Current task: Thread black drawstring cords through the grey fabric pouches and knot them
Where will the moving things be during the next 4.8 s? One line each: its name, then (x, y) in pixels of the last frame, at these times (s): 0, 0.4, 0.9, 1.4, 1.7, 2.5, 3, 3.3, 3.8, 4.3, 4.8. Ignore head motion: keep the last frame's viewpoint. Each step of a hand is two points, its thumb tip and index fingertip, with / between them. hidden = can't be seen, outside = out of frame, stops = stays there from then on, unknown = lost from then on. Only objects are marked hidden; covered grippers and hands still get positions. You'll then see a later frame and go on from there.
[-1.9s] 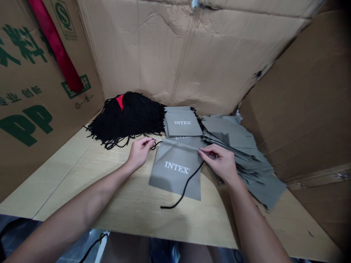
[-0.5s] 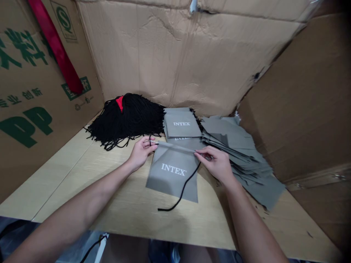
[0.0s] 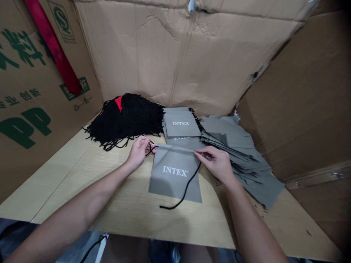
grey INTEX fabric pouch: (175, 172) (176, 172) (170, 166) (154, 156) (144, 148) (141, 142) (146, 155) (148, 138) (148, 160) (152, 166) (152, 166)
black drawstring cord: (184, 192) (186, 191) (182, 187) (173, 181) (167, 166) (163, 158) (158, 140) (166, 151) (176, 161) stops
long metal threading needle: (177, 148) (178, 148) (176, 147) (192, 146) (190, 141) (208, 128) (206, 120) (203, 121) (196, 125) (194, 128) (195, 127)
left hand: (151, 137)/(149, 141) (149, 137)/(146, 142) (156, 146)/(145, 141) (141, 136)/(138, 131) (131, 130)/(128, 126) (125, 129)/(121, 124) (132, 129)/(132, 124) (134, 129)/(128, 130) (119, 165)/(131, 162) (169, 141)/(165, 139) (170, 136)/(167, 135)
right hand: (197, 154)/(196, 153) (197, 152)/(197, 153) (197, 152)/(197, 151) (206, 150)/(207, 151) (215, 148)/(214, 150) (232, 144)/(232, 145) (222, 142)/(219, 142) (221, 142)/(217, 142) (217, 143)/(213, 145) stops

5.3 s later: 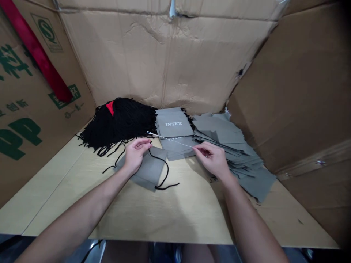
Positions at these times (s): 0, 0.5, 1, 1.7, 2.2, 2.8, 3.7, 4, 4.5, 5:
grey INTEX fabric pouch: (147, 169) (147, 169) (147, 169) (147, 169) (147, 169) (147, 169) (147, 169) (147, 169) (147, 169) (140, 156)
black drawstring cord: (166, 167) (163, 165) (163, 165) (162, 165) (162, 165) (162, 166) (160, 168) (162, 170) (165, 178) (171, 175)
long metal threading needle: (172, 140) (168, 144) (168, 145) (169, 142) (167, 145) (169, 146) (169, 145) (168, 150) (168, 160) (177, 159)
left hand: (152, 145)/(148, 140) (146, 142)/(141, 140) (146, 142)/(140, 140) (145, 141)/(139, 138) (144, 141)/(138, 138) (146, 141)/(145, 137) (148, 145)/(146, 146) (155, 151)/(152, 151) (167, 168)/(165, 162) (160, 187)/(164, 172)
right hand: (195, 149)/(193, 151) (191, 152)/(191, 153) (190, 153)/(189, 155) (192, 150)/(191, 151) (189, 152)/(189, 154) (190, 152)/(189, 153) (191, 151)/(189, 152) (179, 158)/(175, 152) (166, 163)/(160, 159) (175, 159)/(171, 159)

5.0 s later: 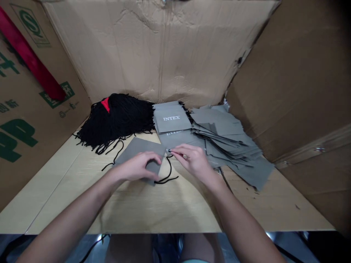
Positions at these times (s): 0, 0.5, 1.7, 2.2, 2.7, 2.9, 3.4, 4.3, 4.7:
grey INTEX fabric pouch: (138, 152) (143, 155) (146, 150) stops
long metal threading needle: (175, 153) (174, 157) (181, 156) (180, 161) (180, 160) (180, 159) (180, 160) (190, 160) (184, 161)
left hand: (159, 181)/(163, 166) (154, 185)/(158, 177) (148, 165)/(153, 169) (151, 163)/(154, 165) (152, 163)/(156, 163) stops
right hand: (173, 153)/(169, 153) (170, 158)/(166, 158) (171, 155)/(167, 155) (168, 163)/(165, 165) stops

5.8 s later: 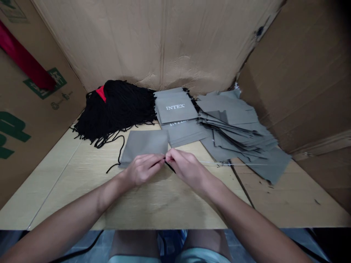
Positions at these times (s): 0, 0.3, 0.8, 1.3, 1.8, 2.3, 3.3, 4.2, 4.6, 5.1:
grey INTEX fabric pouch: (144, 146) (144, 144) (145, 140) (146, 142) (148, 142) (144, 141) (149, 143) (153, 142) (153, 143) (155, 142)
black drawstring cord: (170, 167) (173, 165) (170, 161) (173, 162) (174, 168) (171, 156) (173, 162) (180, 162) (179, 159) (183, 159)
long metal threading needle: (203, 162) (204, 161) (201, 160) (200, 161) (209, 164) (224, 156) (194, 164) (175, 158) (174, 159) (171, 156)
left hand: (160, 165)/(168, 160) (159, 163)/(165, 161) (156, 155)/(159, 152) (158, 157)/(160, 154) (161, 161)/(167, 155) (158, 156)/(161, 153) (162, 161)/(164, 159) (158, 158)/(162, 156) (162, 163)/(165, 158) (163, 157)/(165, 154)
right hand: (170, 160)/(168, 163) (168, 157)/(174, 156) (172, 154)/(169, 159) (172, 155)/(170, 160) (167, 156)/(165, 162) (181, 153)/(180, 157) (177, 162)/(179, 167) (176, 160)/(178, 157) (180, 156)/(181, 161) (175, 156)/(175, 156)

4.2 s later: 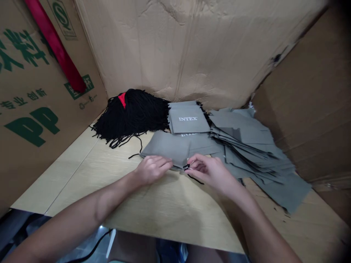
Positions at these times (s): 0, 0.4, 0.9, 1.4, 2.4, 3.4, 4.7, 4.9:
grey INTEX fabric pouch: (166, 150) (165, 151) (168, 150) (180, 146) (177, 147) (182, 145) (187, 140) (186, 141)
black drawstring cord: (191, 174) (190, 171) (193, 171) (206, 170) (148, 158) (152, 147) (157, 141) (156, 138)
long metal threading needle: (185, 169) (185, 169) (182, 166) (175, 154) (174, 160) (180, 156) (183, 148) (183, 147)
left hand: (169, 167)/(173, 164) (172, 171)/(175, 168) (174, 166)/(175, 163) (150, 142)/(149, 142) (153, 153)/(149, 159) (144, 137)/(146, 135) (124, 124)/(118, 118) (137, 131)/(133, 124)
right hand: (186, 171)/(189, 168) (191, 167)/(191, 173) (186, 167)/(186, 167) (197, 159)/(197, 160) (199, 162)/(197, 161) (202, 160)/(201, 161) (206, 154)/(205, 153) (205, 153)/(205, 152)

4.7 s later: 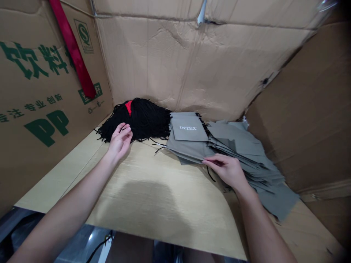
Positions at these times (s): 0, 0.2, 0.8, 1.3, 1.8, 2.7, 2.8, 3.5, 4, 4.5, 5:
grey INTEX fabric pouch: (187, 148) (186, 148) (184, 149) (182, 150) (180, 150) (177, 149) (175, 149) (176, 151) (175, 150) (163, 150) (164, 148)
black drawstring cord: (160, 147) (158, 144) (154, 150) (152, 151) (152, 151) (198, 168) (197, 167) (200, 169) (196, 168) (181, 157) (186, 153)
long metal threading needle: (184, 155) (183, 154) (178, 152) (176, 154) (177, 155) (179, 156) (181, 157) (186, 160) (186, 159) (197, 155) (201, 155)
left hand: (130, 129)/(125, 124) (142, 136)/(138, 130) (152, 145)/(150, 152) (152, 147)/(152, 152) (153, 145)/(152, 145) (156, 153)/(157, 150) (155, 152)/(156, 149) (154, 152)/(153, 153) (154, 151)/(152, 152) (141, 139)/(139, 141) (134, 131)/(139, 135)
right hand: (204, 161)/(204, 161) (204, 161)/(203, 160) (201, 162)/(200, 161) (199, 163)/(198, 162) (198, 162)/(198, 162) (199, 163)/(200, 157) (201, 162)/(202, 163) (205, 162)/(204, 164) (204, 162)/(203, 165) (217, 160)/(217, 161) (219, 159)/(219, 161)

